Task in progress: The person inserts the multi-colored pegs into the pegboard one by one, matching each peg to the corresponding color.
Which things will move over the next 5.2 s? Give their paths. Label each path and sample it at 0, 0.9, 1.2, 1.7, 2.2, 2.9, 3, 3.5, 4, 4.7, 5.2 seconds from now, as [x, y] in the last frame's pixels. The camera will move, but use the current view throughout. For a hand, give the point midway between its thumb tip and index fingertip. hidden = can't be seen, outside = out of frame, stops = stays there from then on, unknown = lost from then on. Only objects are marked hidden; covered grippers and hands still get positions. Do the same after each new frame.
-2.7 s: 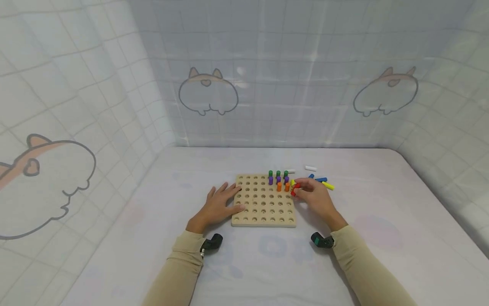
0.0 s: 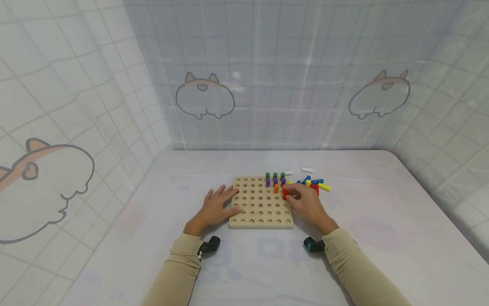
red peg: [316, 190] [316, 190] [316, 190] [316, 191] [316, 190] [318, 189] [318, 188] [317, 184] [313, 183] [309, 183] [300, 184]
right hand: [279, 194] [309, 184] [314, 186] [312, 189] [312, 191] [315, 192] [314, 192] [313, 184] [309, 181] [304, 181] [295, 181]

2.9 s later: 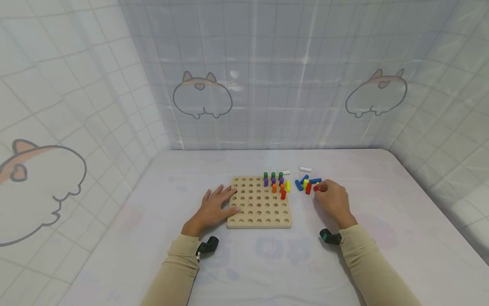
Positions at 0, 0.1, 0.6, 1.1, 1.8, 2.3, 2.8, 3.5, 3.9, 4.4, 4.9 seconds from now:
red peg: [316, 188] [316, 187] [315, 183] [312, 182] [308, 182] [298, 183] [291, 181] [282, 185] [279, 190] [276, 196] [275, 196]
right hand: [313, 191] [313, 191] [311, 183] [307, 180] [303, 180] [293, 180] [286, 179] [275, 184] [273, 189] [269, 195] [268, 195]

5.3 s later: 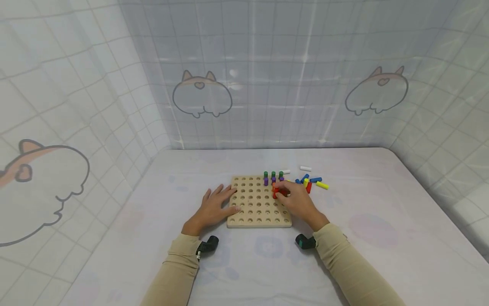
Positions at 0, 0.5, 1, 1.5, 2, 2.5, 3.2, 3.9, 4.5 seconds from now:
right hand: [268, 192] [274, 189] [297, 182] [309, 184] [306, 186] [302, 187] [303, 187] [304, 186] [306, 183]

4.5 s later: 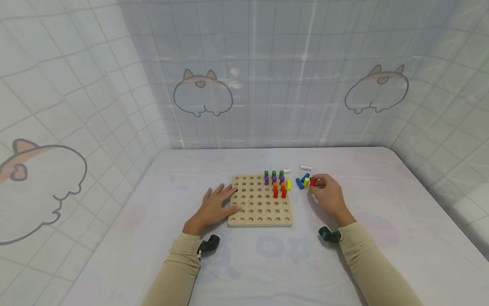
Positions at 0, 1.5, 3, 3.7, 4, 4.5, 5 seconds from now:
red peg: [313, 182] [292, 179] [273, 183] [269, 189] stops
right hand: [306, 183] [287, 179] [267, 182] [262, 188] [260, 190] [260, 191] [268, 183]

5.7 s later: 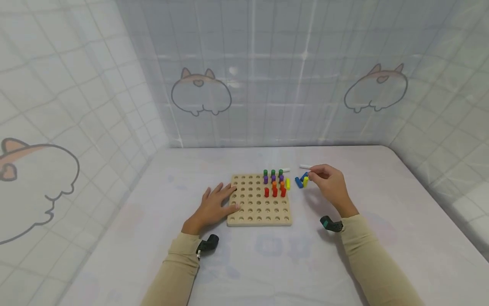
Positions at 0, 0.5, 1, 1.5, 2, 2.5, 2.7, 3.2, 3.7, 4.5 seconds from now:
yellow peg: [321, 182] [321, 182] [321, 182] [320, 181] [320, 182] [320, 179] [319, 178] [313, 179] [306, 180] [295, 185]
right hand: [304, 173] [321, 173] [319, 178] [316, 183] [317, 183] [316, 178] [315, 176] [309, 175] [302, 176] [290, 182]

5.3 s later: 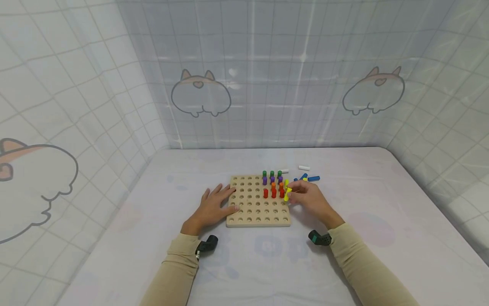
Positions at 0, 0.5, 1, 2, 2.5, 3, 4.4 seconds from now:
right hand: [281, 193] [279, 195] [278, 196] [276, 197] [290, 186] [304, 178] [299, 181]

